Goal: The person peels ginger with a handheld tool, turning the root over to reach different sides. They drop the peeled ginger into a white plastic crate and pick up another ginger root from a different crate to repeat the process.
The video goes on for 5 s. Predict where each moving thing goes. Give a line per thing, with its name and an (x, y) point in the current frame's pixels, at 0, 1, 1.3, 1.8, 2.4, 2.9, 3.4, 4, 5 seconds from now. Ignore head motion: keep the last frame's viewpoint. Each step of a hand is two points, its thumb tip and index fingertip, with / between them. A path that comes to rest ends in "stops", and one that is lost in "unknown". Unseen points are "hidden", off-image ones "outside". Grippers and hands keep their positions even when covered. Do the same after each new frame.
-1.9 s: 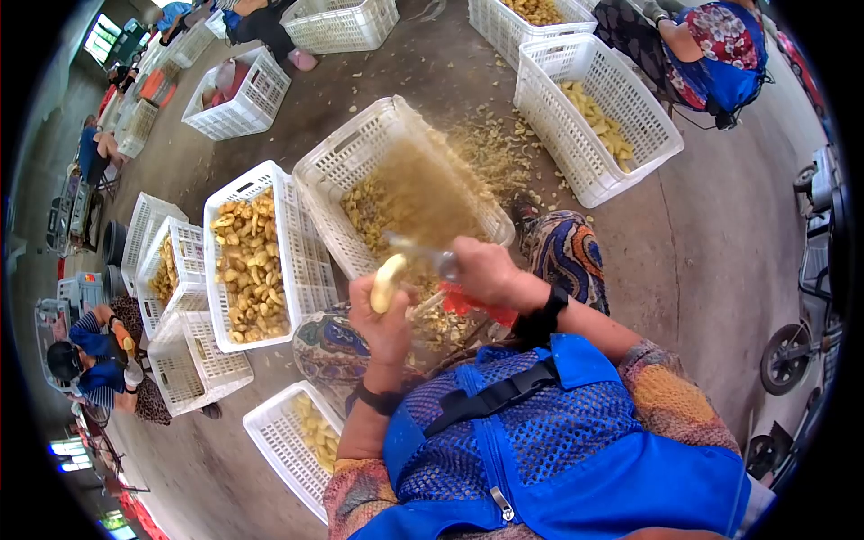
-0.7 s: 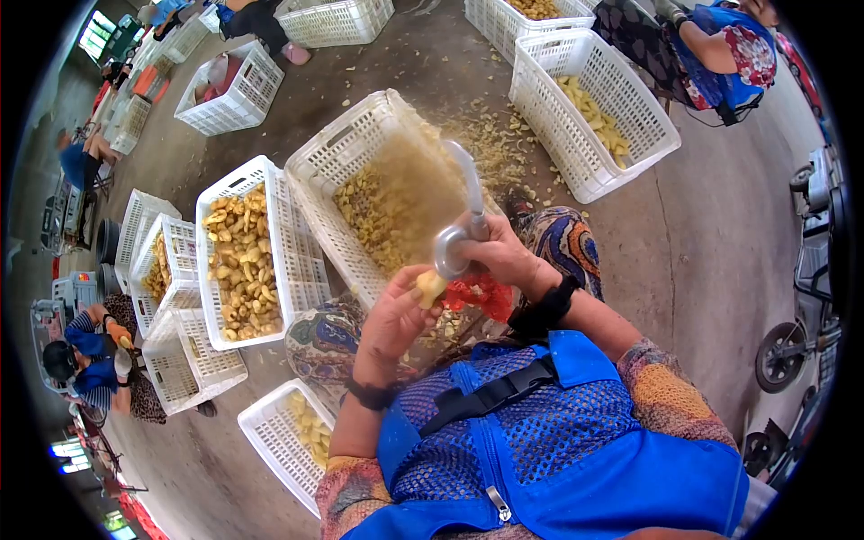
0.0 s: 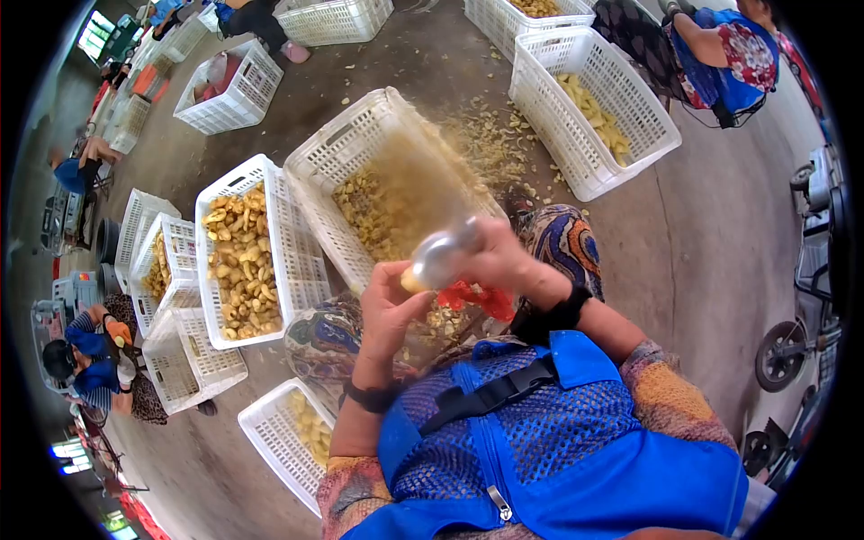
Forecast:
ginger root: (412, 279) (405, 266) (412, 273) (425, 287) (395, 273) (391, 290) (392, 265) (412, 271) (409, 269)
curved knife: (459, 209) (465, 194) (442, 213) (530, 126) (415, 272) (466, 198) (457, 239) (457, 191) (447, 206)
round metal peeler: (437, 258) (447, 252) (443, 266) (501, 183) (450, 270) (464, 234) (451, 273) (444, 254) (442, 262)
left hand: (428, 295)/(413, 268) (414, 281)/(401, 257) (421, 290)/(410, 268) (423, 305)/(420, 283) (389, 287)/(390, 259) (374, 301)/(394, 279) (384, 270)/(388, 248) (414, 284)/(408, 264) (417, 282)/(407, 261)
right hand: (445, 256)/(447, 243) (456, 250)/(459, 240) (448, 263)/(452, 252) (507, 176)/(512, 176) (450, 271)/(458, 261) (464, 234)/(471, 223) (456, 272)/(461, 257) (453, 251)/(453, 241) (446, 259)/(450, 249)

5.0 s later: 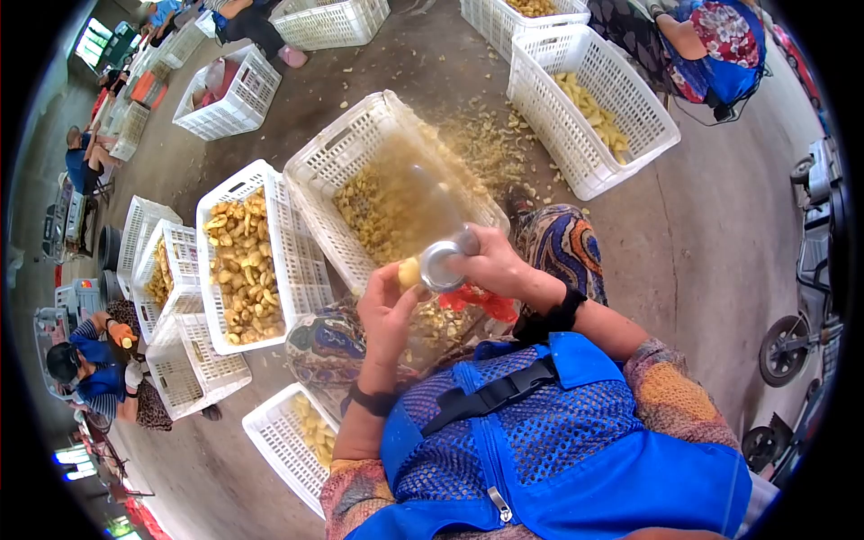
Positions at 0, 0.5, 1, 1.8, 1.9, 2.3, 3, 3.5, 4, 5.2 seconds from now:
ginger root: (409, 273) (449, 298) (417, 279) (409, 277) (412, 283) (400, 278) (426, 289) (409, 298) (403, 288) hidden
curved knife: (445, 209) (518, 158) (481, 184) (465, 184) (463, 184) (459, 192) (419, 224) (507, 151) (445, 199) (582, 139)
round metal peeler: (441, 265) (489, 185) (461, 246) (436, 248) (434, 251) (430, 256) (445, 263) (474, 221) (433, 270) (544, 167)
left hand: (417, 285)/(407, 265) (442, 314)/(446, 291) (419, 297)/(408, 275) (398, 278)/(412, 265) (408, 287)/(415, 264) (419, 292)/(403, 255) (433, 310)/(432, 285) (412, 314)/(425, 273) (422, 304)/(417, 272) (373, 204)/(373, 190)
right hand: (446, 262)/(450, 251) (491, 177)/(493, 181) (466, 245)/(467, 241) (443, 246)/(443, 240) (440, 245)/(441, 244) (439, 249)/(439, 257) (451, 260)/(452, 241) (483, 214)/(482, 212) (438, 267)/(439, 260) (554, 162)/(549, 163)

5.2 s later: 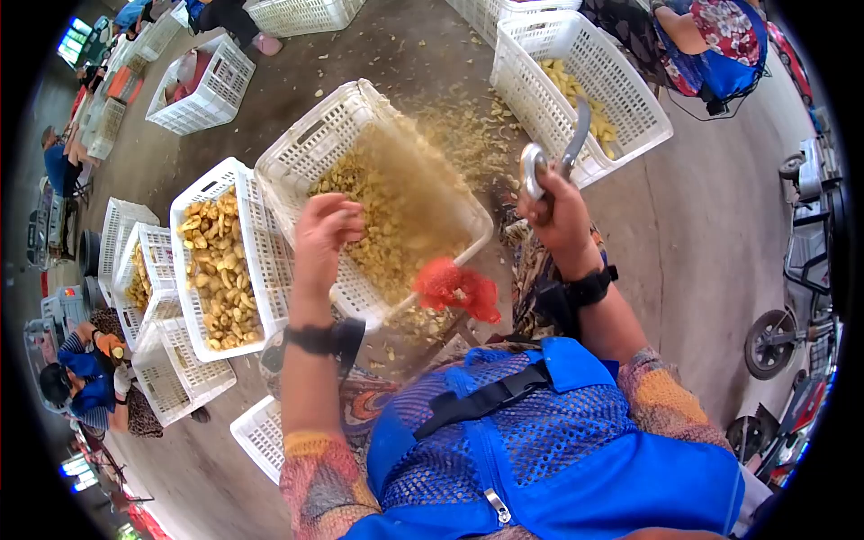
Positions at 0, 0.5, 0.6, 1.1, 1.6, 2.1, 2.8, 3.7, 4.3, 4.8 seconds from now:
ginger root: hidden hidden hidden (388, 191) (367, 325) (371, 334) (382, 327) (390, 315) (385, 311) (376, 305)
curved knife: (576, 142) (567, 139) (560, 134) (511, 149) (413, 227) (454, 158) (407, 220) (415, 225) (398, 218) (418, 210)
round metal peeler: (533, 171) (533, 186) (526, 183) (477, 203) (396, 299) (424, 235) (393, 290) (409, 275) (403, 281) (398, 278)
left hand: (344, 215)/(343, 198) (417, 246)/(422, 239) (420, 242)/(422, 237) (384, 191)/(396, 188) (357, 331)/(379, 305) (365, 338)/(387, 322) (359, 308)/(393, 303) (371, 297)/(391, 299) (368, 287)/(384, 294) (355, 286)/(375, 286)
right hand: (545, 166)/(539, 167) (538, 176)/(542, 180) (529, 173)/(535, 176) (484, 197)/(486, 196) (406, 298)/(408, 287) (421, 235)/(425, 223) (398, 284)/(407, 269) (413, 269)/(417, 255) (402, 277)/(413, 262) (403, 277)/(403, 254)

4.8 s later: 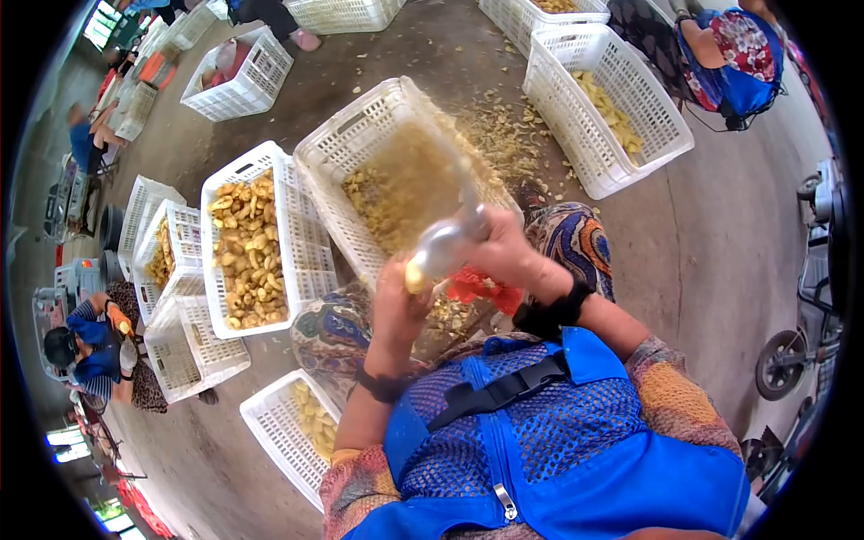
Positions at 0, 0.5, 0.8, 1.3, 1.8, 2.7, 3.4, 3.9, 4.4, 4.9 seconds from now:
ginger root: (416, 275) (416, 270) (419, 262) (424, 269) (414, 263) (408, 265) (399, 266) (405, 269) (415, 277) (404, 280)
curved knife: (464, 186) (470, 170) (474, 169) (490, 155) (467, 174) (489, 156) (510, 140) (478, 171) (489, 163) (499, 154)
round metal peeler: (441, 248) (443, 235) (448, 232) (457, 223) (445, 236) (456, 216) (472, 196) (448, 233) (436, 251) (472, 209)
left hand: (397, 256)/(417, 257) (406, 258)/(420, 265) (415, 264)/(426, 254) (433, 279)/(431, 262) (385, 256)/(420, 247) (384, 253)/(417, 250) (374, 257)/(392, 254) (382, 251)/(405, 255) (401, 256)/(417, 258) (398, 277)/(407, 271)
right hand: (447, 247)/(447, 226) (452, 236)/(453, 228) (456, 231)/(456, 220) (466, 219)/(470, 214) (447, 233)/(455, 223) (464, 217)/(470, 208) (465, 200)/(475, 192) (455, 230)/(463, 222) (443, 248)/(450, 232) (475, 209)/(481, 207)

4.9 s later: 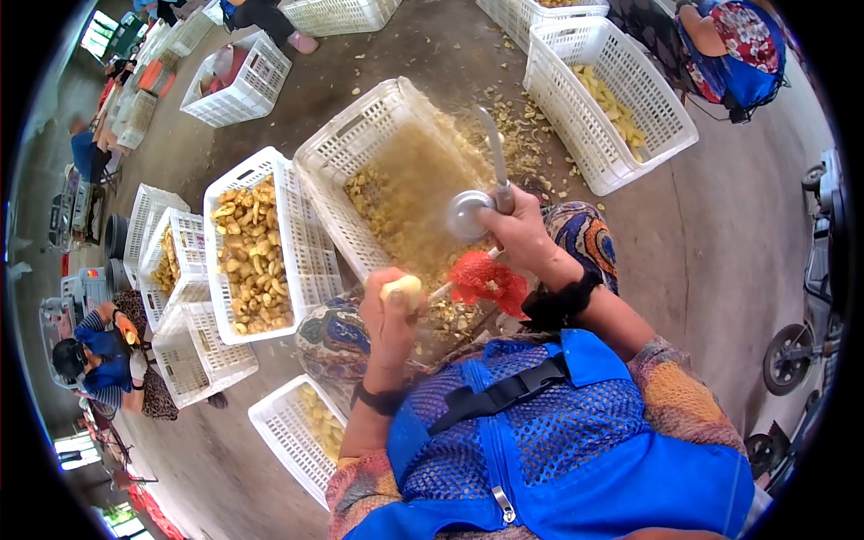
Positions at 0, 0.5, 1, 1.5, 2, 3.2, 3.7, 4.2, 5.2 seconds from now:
ginger root: (402, 290) (428, 284) (421, 273) (421, 275) (418, 267) (388, 264) (409, 260) (412, 271) (433, 279)
curved knife: (497, 158) (477, 182) (477, 184) (474, 182) (474, 183) (428, 273) (414, 273) (491, 167) (488, 163)
round metal peeler: (470, 215) (451, 247) (452, 242) (460, 231) (454, 246) (466, 275) (466, 251) (466, 226) (463, 221)
left hand: (395, 288)/(405, 280) (441, 292)/(427, 275) (418, 277)/(419, 264) (422, 285)/(416, 274) (423, 278)/(409, 264) (373, 269)/(375, 254) (392, 270)/(398, 248) (391, 271)/(404, 247) (436, 290)/(428, 276)
right hand: (473, 215)/(479, 212) (455, 242)/(455, 234) (459, 240)/(457, 232) (468, 221)/(468, 217) (456, 243)/(458, 238) (468, 274)/(475, 264) (459, 269)/(461, 260) (470, 223)/(468, 214) (463, 226)/(471, 220)

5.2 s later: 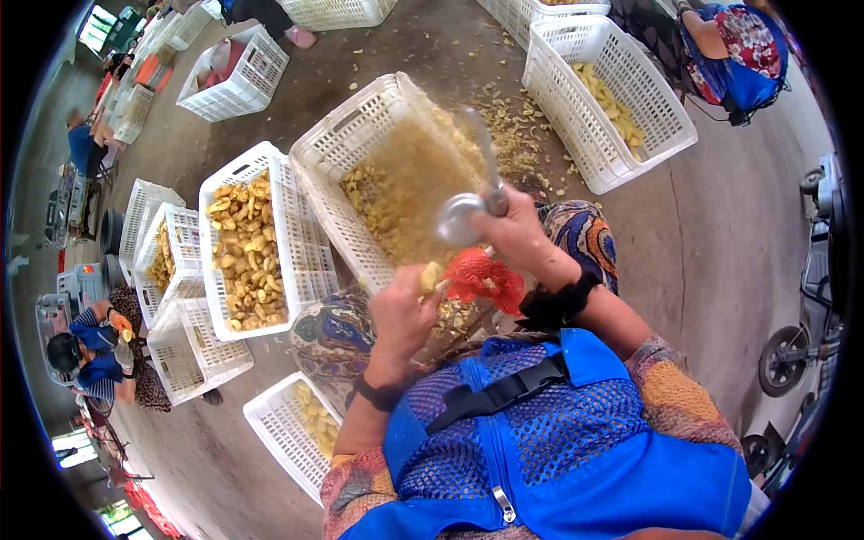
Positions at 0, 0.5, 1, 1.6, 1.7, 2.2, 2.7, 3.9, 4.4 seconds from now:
ginger root: (431, 277) (433, 283) (437, 291) (432, 288) (431, 288) (409, 269) (416, 278) (266, 325) hidden
curved knife: (487, 159) (513, 148) (485, 162) (442, 212) (473, 174) (474, 187) (453, 218) (513, 150) (469, 165)
round metal peeler: (462, 219) (475, 206) (463, 212) (437, 269) (451, 230) (450, 252) (445, 259) (482, 210) (453, 221)
left hand: (433, 288)/(425, 274) (441, 295)/(447, 279) (442, 295)/(448, 276) (443, 298)/(452, 281) (431, 296)/(439, 277) (418, 282)/(415, 262) (405, 270)/(424, 256) (273, 332)/(260, 321) (263, 332)/(260, 330)
right hand: (462, 223)/(470, 217) (478, 206)/(478, 201) (467, 210)/(469, 204) (442, 264)/(446, 253) (457, 220)/(459, 214) (457, 247)/(455, 239) (455, 259)/(460, 244) (488, 201)/(494, 201) (458, 214)/(463, 211)

